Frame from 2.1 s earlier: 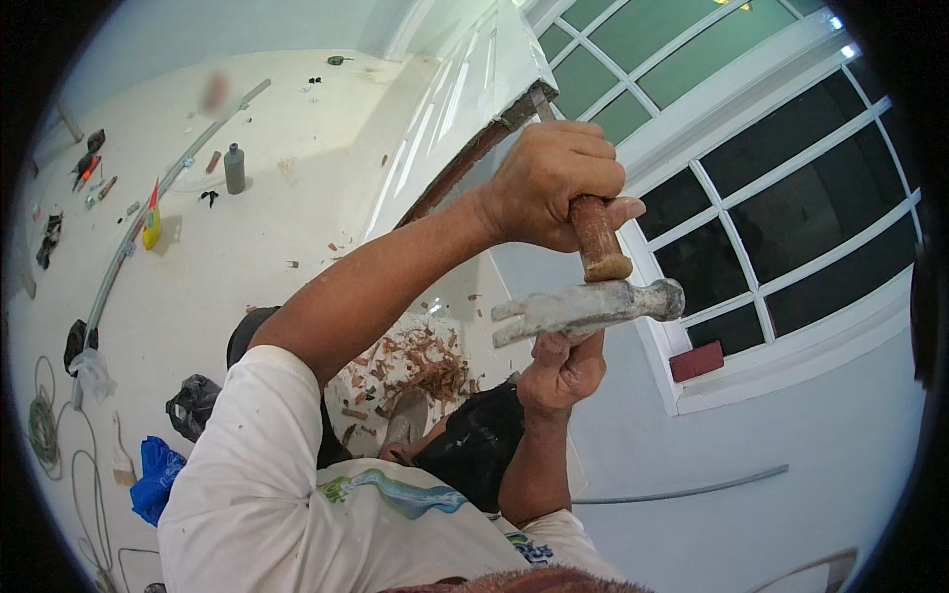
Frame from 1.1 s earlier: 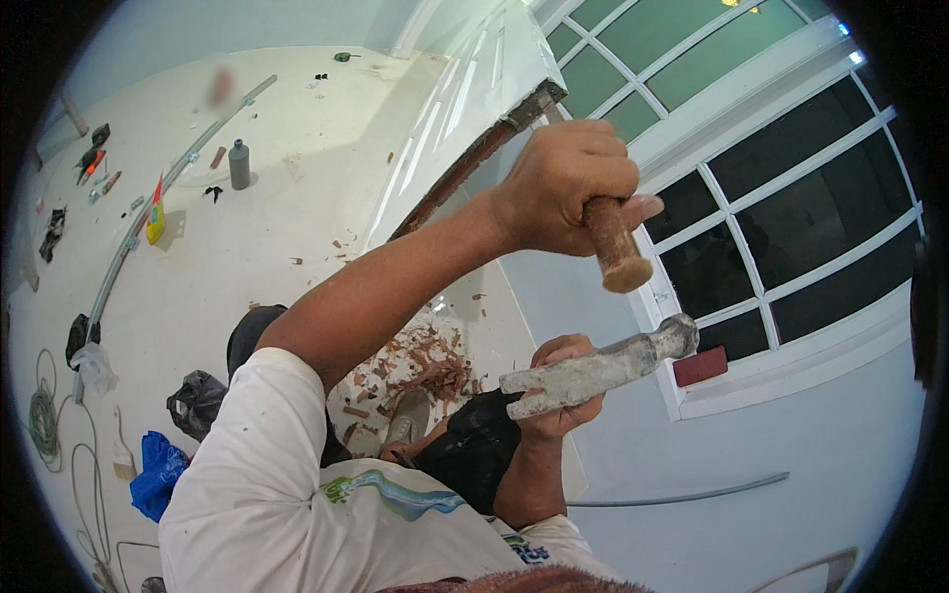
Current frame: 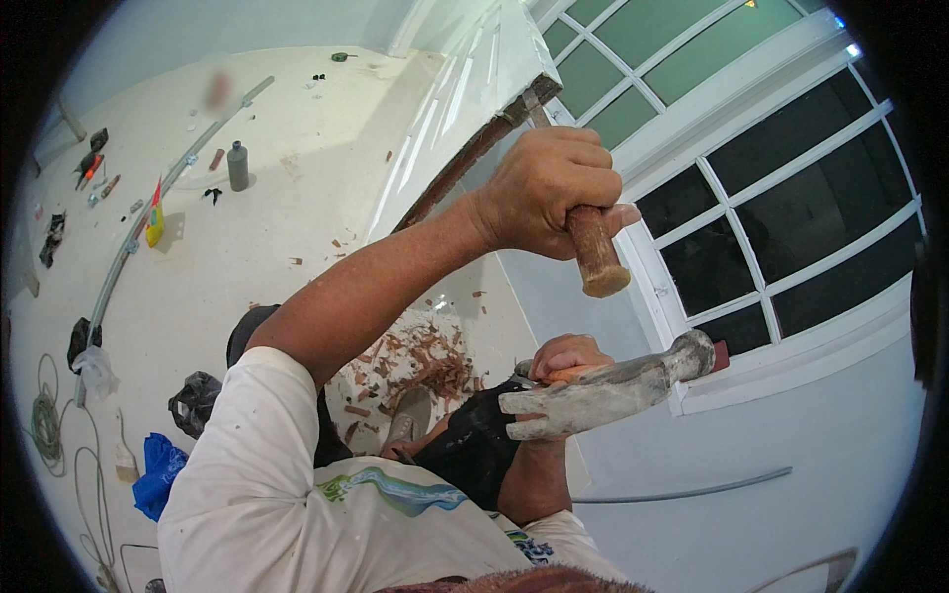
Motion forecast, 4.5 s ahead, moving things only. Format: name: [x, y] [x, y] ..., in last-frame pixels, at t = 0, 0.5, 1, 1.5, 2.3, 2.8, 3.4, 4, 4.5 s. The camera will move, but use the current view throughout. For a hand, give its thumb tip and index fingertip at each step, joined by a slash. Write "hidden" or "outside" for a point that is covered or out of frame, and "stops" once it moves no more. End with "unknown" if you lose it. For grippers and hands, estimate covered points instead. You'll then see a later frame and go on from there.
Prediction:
chisel with brown wooden handle: [584, 219] [583, 223] [581, 216] [579, 216] [580, 211] [578, 212] [550, 208] [550, 213] [561, 218]
claw hammer with orange and black handle: [587, 390] [588, 392] [585, 406] [585, 401] [584, 400] [583, 403] [550, 402] [559, 348] [562, 375]
left hand: [625, 218]/[579, 206] [625, 223]/[581, 208] [627, 217]/[581, 206] [628, 220]/[581, 209] [629, 219]/[583, 205] [627, 217]/[580, 204] [607, 211]/[553, 198] [598, 213]/[553, 202] [602, 216]/[563, 207]
right hand: [598, 403]/[539, 369] [601, 412]/[533, 374] [528, 405]/[544, 368] [533, 395]/[549, 363] [534, 384]/[529, 379] [516, 393]/[530, 376] [519, 345]/[537, 340] [524, 359]/[528, 336] [533, 379]/[534, 354]

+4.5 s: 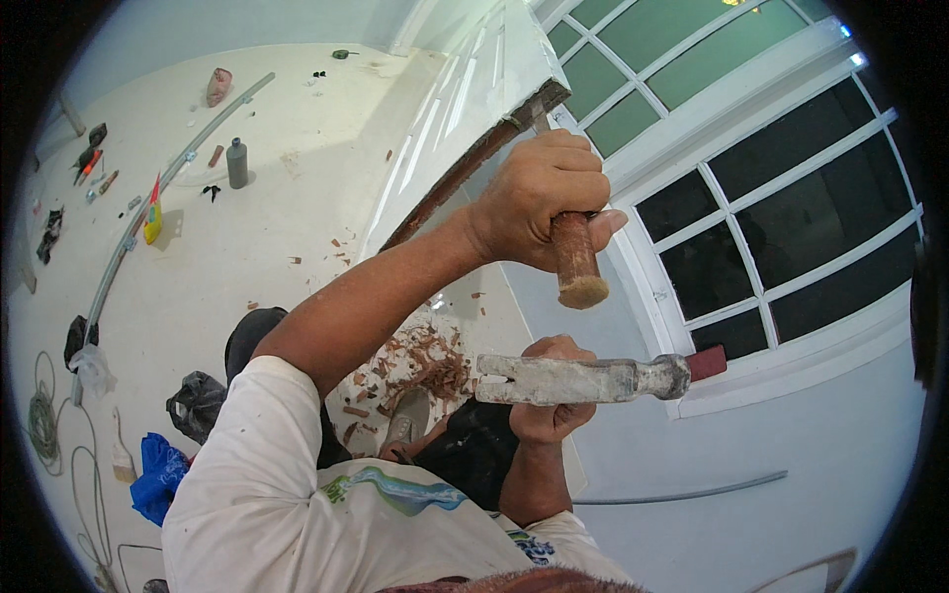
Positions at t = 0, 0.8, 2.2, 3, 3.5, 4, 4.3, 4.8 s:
chisel with brown wooden handle: [569, 225] [563, 235] [551, 243] [526, 222] [517, 222] [518, 247] [526, 245] [527, 246]
claw hammer with orange and black handle: [568, 381] [563, 387] [574, 360] [527, 343] [508, 319] [535, 358] [537, 366] [537, 370]
left hand: [610, 225]/[572, 215] [602, 231]/[564, 224] [590, 237]/[555, 230] [576, 223]/[534, 210] [567, 226]/[526, 211] [562, 246]/[528, 235] [569, 242]/[531, 231] [571, 245]/[533, 233]
right hand: [539, 385]/[540, 360] [535, 392]/[536, 367] [547, 376]/[552, 343] [499, 346]/[508, 357] [488, 340]/[501, 334] [510, 368]/[510, 349] [512, 372]/[510, 359] [508, 378]/[509, 360]

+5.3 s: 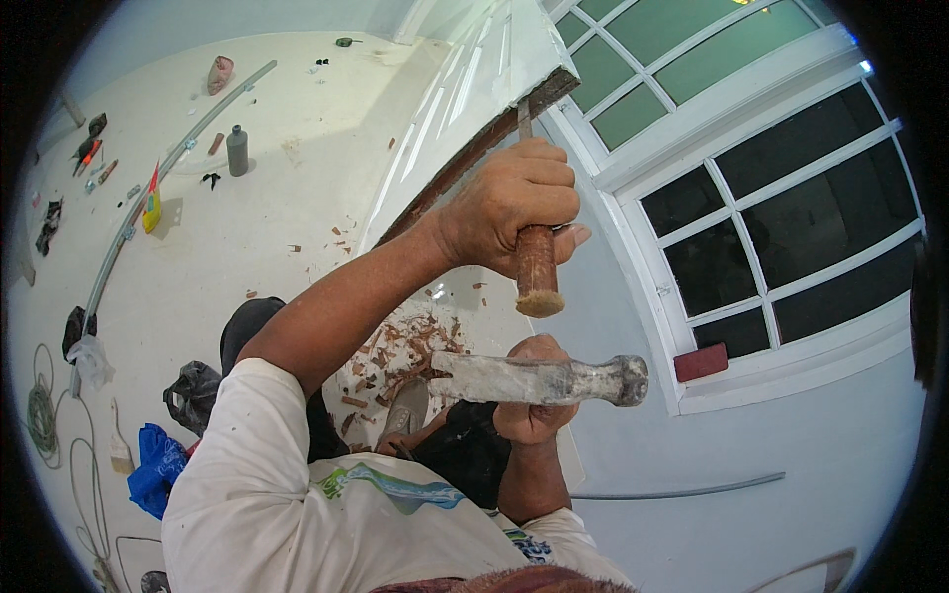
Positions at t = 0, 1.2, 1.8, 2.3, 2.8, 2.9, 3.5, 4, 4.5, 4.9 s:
chisel with brown wooden handle: [535, 239] [536, 238] [534, 230] [522, 257] [536, 251] [535, 246] [536, 245] [532, 243] [528, 238] [530, 263]
claw hammer with orange and black handle: [537, 381] [534, 396] [540, 341] [531, 331] [545, 351] [544, 351] [541, 357] [535, 362] [520, 328] [575, 370]
left hand: [578, 237]/[539, 224] [577, 236]/[541, 224] [577, 228]/[542, 216] [555, 247]/[530, 235] [570, 247]/[540, 237] [569, 242]/[540, 231] [568, 245]/[543, 233] [566, 241]/[537, 230] [561, 236]/[531, 224] [556, 272]/[541, 251]
right hand: [506, 378]/[512, 357] [489, 383]/[514, 386] [502, 350]/[516, 348] [502, 352]/[514, 335] [519, 366]/[520, 341] [519, 368]/[517, 345] [511, 372]/[516, 347] [507, 374]/[513, 356] [488, 353]/[508, 351] [567, 378]/[546, 364]

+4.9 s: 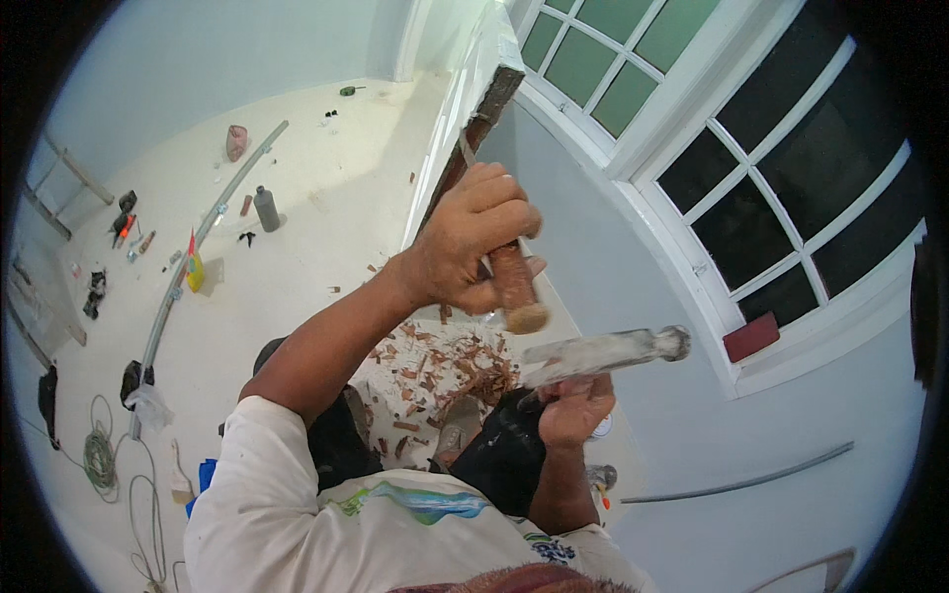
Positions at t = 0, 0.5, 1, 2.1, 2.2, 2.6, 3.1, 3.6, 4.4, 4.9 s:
chisel with brown wooden handle: [504, 256] [628, 243] [654, 211] [640, 214] [639, 214] [641, 210] [627, 201] [619, 204] [607, 216] [594, 215]
claw hammer with orange and black handle: [590, 360] [577, 363] [599, 342] [616, 349] [617, 348] [624, 354] [608, 342] [617, 372] [622, 367] [593, 324]
left hand: [536, 261]/[510, 243] [630, 242]/[633, 223] [677, 215]/[640, 195] [648, 212]/[630, 201] [646, 211]/[630, 200] [642, 212]/[638, 200] [638, 206]/[628, 191] [632, 206]/[614, 195] [628, 215]/[603, 203] [622, 214]/[581, 198]
right hand: [581, 369]/[561, 359] [581, 349]/[563, 355] [597, 338]/[579, 329] [613, 356]/[591, 331] [607, 358]/[592, 331] [615, 366]/[593, 335] [578, 347]/[585, 327] [583, 341]/[590, 315] [576, 368]/[585, 348] [555, 346]/[561, 343]

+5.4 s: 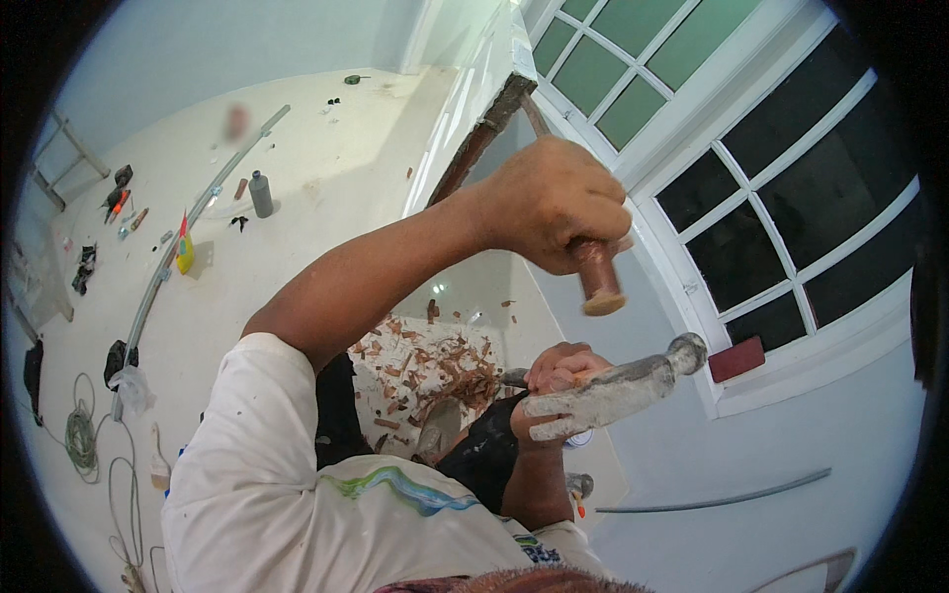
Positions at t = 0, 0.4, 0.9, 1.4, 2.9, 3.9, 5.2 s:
chisel with brown wooden handle: [589, 251] [590, 245] [582, 245] [581, 243] [550, 254] [541, 243] [528, 253]
claw hammer with orange and black handle: [593, 391] [595, 414] [571, 344] [578, 375] [569, 412] [537, 342] [538, 360]
left hand: [614, 245]/[579, 230] [617, 242]/[579, 226] [605, 245]/[570, 226] [611, 245]/[578, 230] [581, 259]/[547, 240] [569, 245]/[535, 227] [563, 257]/[531, 237]
right hand: [565, 385]/[548, 376] [542, 394]/[546, 387] [529, 353]/[542, 348] [529, 380]/[541, 361] [514, 392]/[525, 382] [490, 361]/[513, 366] [484, 360]/[508, 356]

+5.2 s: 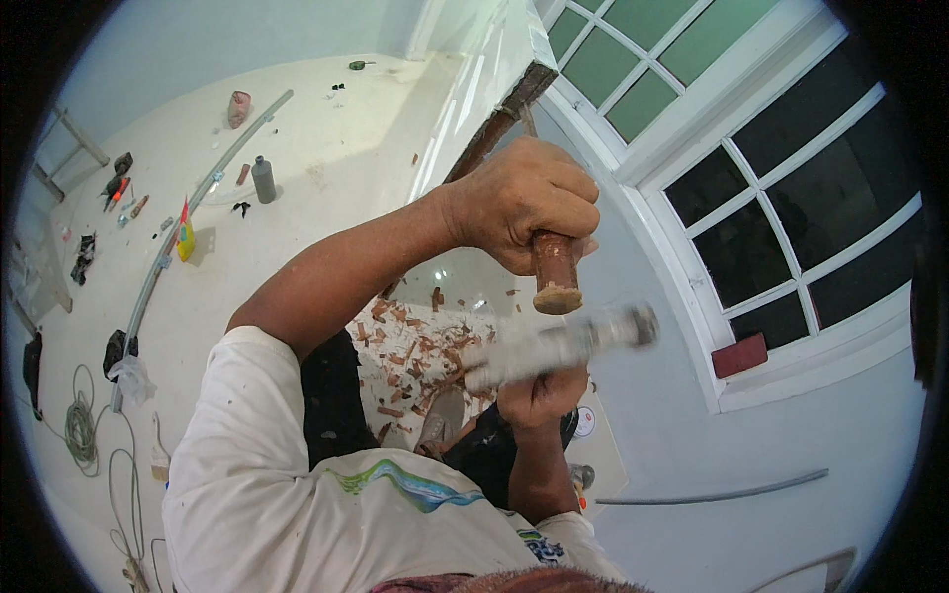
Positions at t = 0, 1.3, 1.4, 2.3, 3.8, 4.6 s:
chisel with brown wooden handle: [550, 243] [534, 271] [534, 272] [470, 317] hidden hidden
claw hammer with orange and black handle: [553, 351] [538, 397] [542, 418] [505, 364] [561, 348] [558, 332]
left hand: [584, 249]/[554, 228] [561, 276]/[537, 253] [561, 275]/[537, 253] [484, 321]/[471, 300] outside outside
right hand: [499, 350]/[523, 346] [485, 372]/[504, 369] [484, 375]/[504, 368] [488, 360]/[487, 364] [562, 368]/[560, 332] [562, 351]/[554, 319]

